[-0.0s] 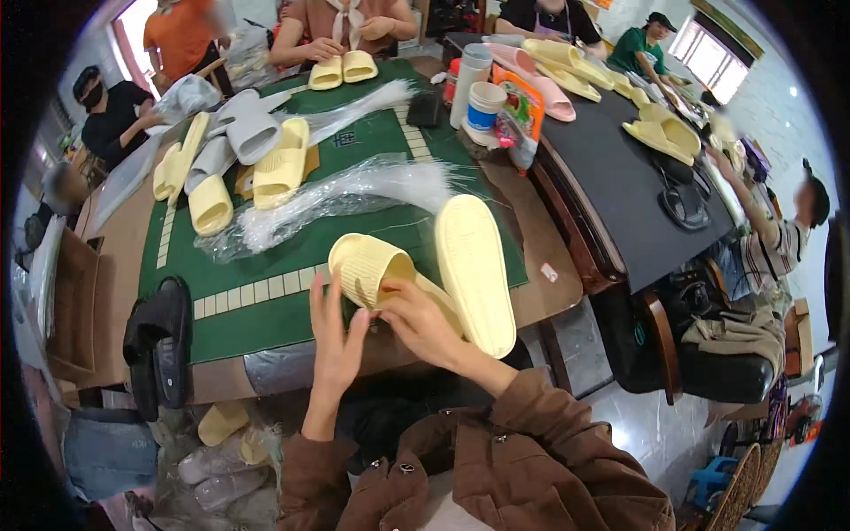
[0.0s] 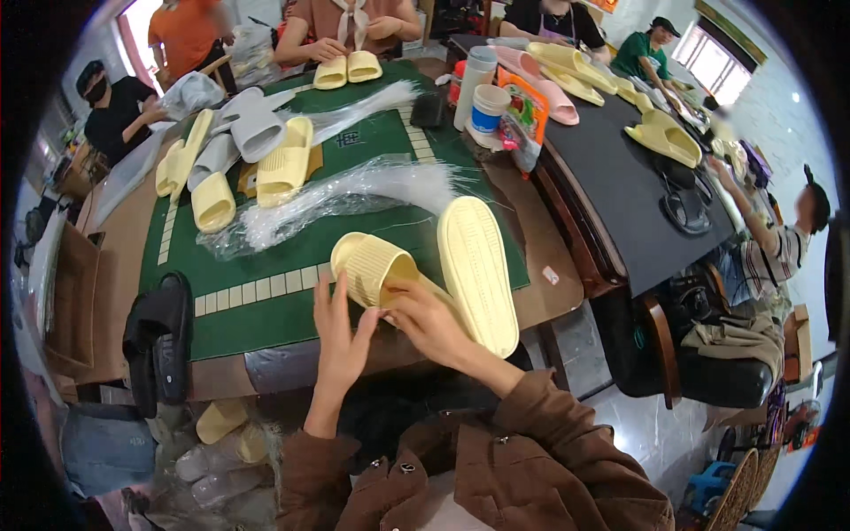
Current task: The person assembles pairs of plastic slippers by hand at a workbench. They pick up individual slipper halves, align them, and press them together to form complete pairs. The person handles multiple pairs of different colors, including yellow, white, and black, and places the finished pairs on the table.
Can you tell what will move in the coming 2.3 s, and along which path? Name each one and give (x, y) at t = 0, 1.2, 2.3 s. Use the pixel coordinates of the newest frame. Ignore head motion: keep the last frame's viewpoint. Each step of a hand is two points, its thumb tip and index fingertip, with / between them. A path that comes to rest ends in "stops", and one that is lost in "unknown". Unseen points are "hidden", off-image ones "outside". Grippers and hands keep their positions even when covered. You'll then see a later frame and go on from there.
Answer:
yellow plastic slipper: (389, 277) (361, 314) (362, 309)
yellow plastic slipper: (477, 276) (423, 286) (419, 289)
left hand: (370, 311)/(337, 273) (329, 308)/(327, 264) (441, 355)/(456, 351)
right hand: (393, 318)/(388, 311) (449, 295)/(444, 287) (532, 242)/(505, 225)

